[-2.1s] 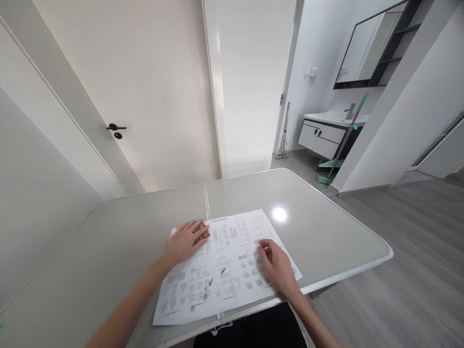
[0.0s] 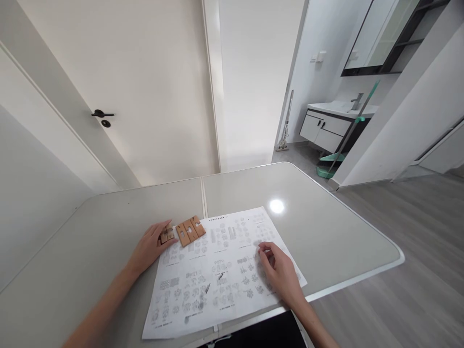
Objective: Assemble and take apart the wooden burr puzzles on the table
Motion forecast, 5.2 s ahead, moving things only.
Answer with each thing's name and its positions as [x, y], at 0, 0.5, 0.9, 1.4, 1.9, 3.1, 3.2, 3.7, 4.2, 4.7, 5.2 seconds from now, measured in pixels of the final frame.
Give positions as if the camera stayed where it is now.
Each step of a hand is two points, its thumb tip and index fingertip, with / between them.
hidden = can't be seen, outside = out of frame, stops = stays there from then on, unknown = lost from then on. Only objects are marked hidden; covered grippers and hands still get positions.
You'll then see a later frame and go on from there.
small light wooden burr puzzle: [167, 235] [175, 239] [239, 255] [249, 255] [246, 254] [239, 250] [239, 250] [238, 252] [235, 252] stops
left hand: [175, 239]/[171, 222] [184, 241]/[178, 224] [251, 270]/[251, 243] [256, 281]/[253, 239] [247, 272]/[245, 241] [246, 266]/[243, 238] [245, 266]/[243, 238] [244, 270]/[242, 242] [241, 272]/[240, 243] [240, 273]/[239, 246] [239, 273]/[237, 246]
right hand: [261, 251]/[259, 251] [262, 251]/[259, 251] [263, 249]/[259, 249] [264, 248]/[260, 247] [257, 257]/[256, 246] [247, 253]/[247, 251] [246, 252]/[245, 249] [244, 252]/[244, 253] [243, 249]/[241, 250] [240, 247]/[240, 252] [239, 248]/[238, 252]

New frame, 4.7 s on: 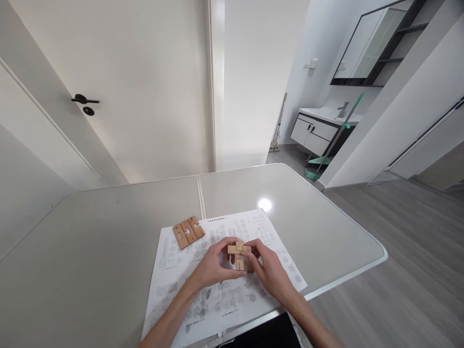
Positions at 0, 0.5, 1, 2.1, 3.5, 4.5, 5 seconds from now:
small light wooden burr puzzle: [240, 255] [239, 257] [232, 247] [241, 259] stops
left hand: [246, 276]/[243, 248] [245, 276]/[242, 248] [242, 262]/[235, 238] [248, 276]/[245, 248] [252, 278]/[245, 248] [250, 277]/[245, 245] [252, 283]/[248, 250]
right hand: [247, 250]/[245, 254] [246, 251]/[243, 254] [253, 255]/[253, 248] [254, 261]/[250, 259] [253, 262]/[245, 257] [253, 260]/[248, 256] [251, 257]/[247, 271]

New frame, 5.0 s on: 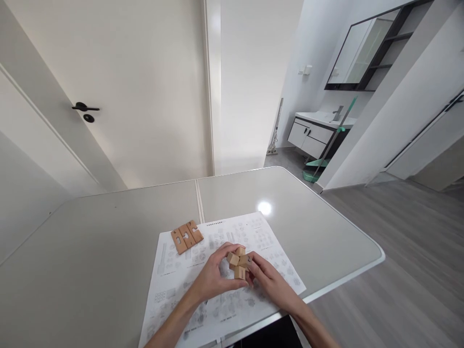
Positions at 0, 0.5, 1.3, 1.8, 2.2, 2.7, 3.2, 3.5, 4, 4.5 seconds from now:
small light wooden burr puzzle: [239, 263] [244, 268] [263, 224] [262, 220] stops
brown wooden slat with closed slot: [179, 241] [179, 241] [184, 239] [187, 238] [187, 238] [241, 284] [236, 281] [236, 282] [233, 280] [231, 262]
brown wooden slat with side notch: [187, 236] [187, 236] [190, 235] [192, 234] [196, 236] [264, 294] [269, 299] [274, 302] [282, 309] [282, 309]
brown wooden slat with side notch: [195, 231] [195, 231] [198, 233] [196, 230] [197, 232] [254, 275] [255, 275] [256, 275] [265, 276] [268, 280]
left hand: [250, 285]/[246, 252] [251, 295]/[251, 257] [208, 237]/[204, 224] [197, 238]/[191, 221] [198, 237]/[191, 221] [255, 290]/[250, 252] [250, 298]/[241, 251] [247, 297]/[241, 254] [239, 298]/[235, 253] [217, 257]/[227, 244]
right hand: [249, 259]/[246, 273] [252, 263]/[250, 278] [267, 227]/[268, 233] [267, 227]/[269, 221] [267, 252]/[265, 247] [268, 260]/[263, 259] [260, 287]/[253, 274] [259, 291]/[252, 275] [266, 293]/[262, 280] [263, 294]/[261, 278]

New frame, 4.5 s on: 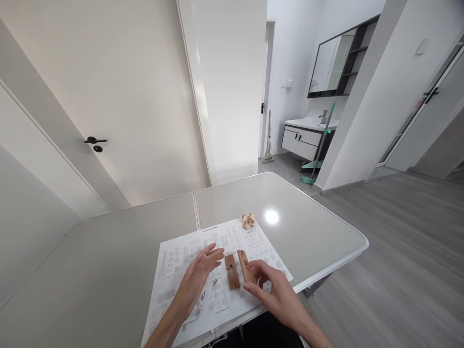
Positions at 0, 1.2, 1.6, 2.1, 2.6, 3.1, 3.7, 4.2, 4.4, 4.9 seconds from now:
brown wooden slat with closed slot: [216, 256] [224, 273] [225, 274] [222, 278] [225, 287] [229, 298] [231, 303] [230, 310] stops
brown wooden slat with side notch: [246, 268] [232, 290] [229, 286] [228, 286] [232, 293] [229, 298] [225, 299] [224, 304] [222, 303] [221, 307]
left hand: [205, 253]/[217, 244] [210, 281]/[230, 257] [215, 287]/[228, 255] [214, 298]/[225, 259] [224, 316]/[227, 270] [229, 335]/[233, 274] outside/[233, 275] outside/[234, 278] outside/[230, 278] outside/[230, 279]
right hand: [245, 282]/[246, 271] [236, 324]/[231, 296] [235, 312]/[233, 289] [238, 303]/[239, 301] [243, 308]/[243, 306] [242, 310]/[241, 306] [240, 313]/[240, 304] [242, 315]/[239, 307] stops

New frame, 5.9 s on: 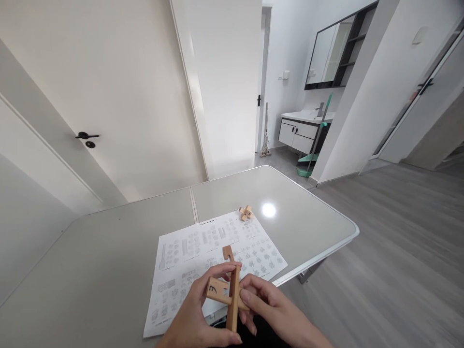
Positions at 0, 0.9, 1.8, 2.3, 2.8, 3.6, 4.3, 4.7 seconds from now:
brown wooden slat with closed slot: [233, 300] [227, 255] [214, 244] [220, 257] [220, 274] [228, 267] [234, 261] [234, 265]
brown wooden slat with side notch: [228, 254] [228, 254] [218, 251] [228, 248] [238, 263] [241, 280] [234, 255] [230, 259]
brown wooden slat with side notch: [227, 294] [226, 252] [210, 242] [217, 256] [216, 283] [224, 300] [224, 247] [223, 249]
left hand: [237, 347]/[232, 270] [222, 247]/[227, 252] [209, 236]/[212, 242] [218, 242]/[224, 252] [231, 258]/[229, 275] [234, 285]/[239, 275] [224, 245]/[226, 259] [223, 249]/[225, 264]
right hand: [243, 290]/[238, 301] [238, 265]/[233, 267] [230, 279]/[221, 245] [238, 288]/[234, 238] [245, 313]/[225, 251] [247, 314]/[221, 266] [236, 268]/[239, 239] [236, 272]/[239, 242]

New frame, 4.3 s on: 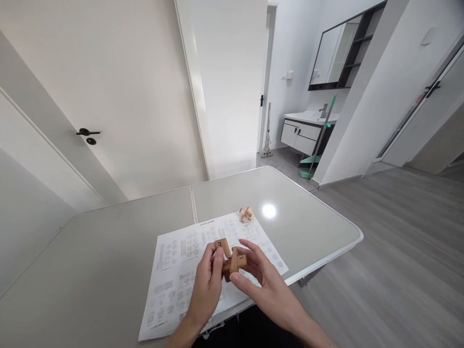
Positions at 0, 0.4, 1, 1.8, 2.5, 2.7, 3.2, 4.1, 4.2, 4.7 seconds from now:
brown wooden slat with closed slot: [233, 265] [234, 268] [240, 267] [247, 270] [252, 264] [255, 262] [244, 262] [250, 233] [251, 229] [254, 225]
brown wooden slat with side notch: [234, 262] [234, 265] [233, 267] [240, 267] [246, 262] [250, 266] [243, 263] [250, 232] [251, 228] [254, 225]
brown wooden slat with side notch: [223, 249] [223, 252] [227, 255] [238, 265] [242, 265] [247, 264] [243, 263] [250, 232] [251, 228] [254, 225]
left hand: [223, 248]/[225, 262] [222, 252]/[224, 267] [224, 251]/[228, 243] [239, 247]/[242, 245] [241, 245]/[252, 238] [241, 254]/[251, 238] [250, 289]/[242, 239] [209, 257]/[207, 241] [198, 254]/[199, 246] [184, 256]/[185, 256]
right hand: [235, 273]/[239, 241] [235, 277]/[239, 245] [240, 276]/[240, 249] [238, 291]/[241, 249] [243, 277]/[246, 246] [251, 271]/[249, 248] [246, 257]/[243, 249] [256, 232]/[261, 244] [258, 230]/[262, 241] [259, 236]/[263, 244]

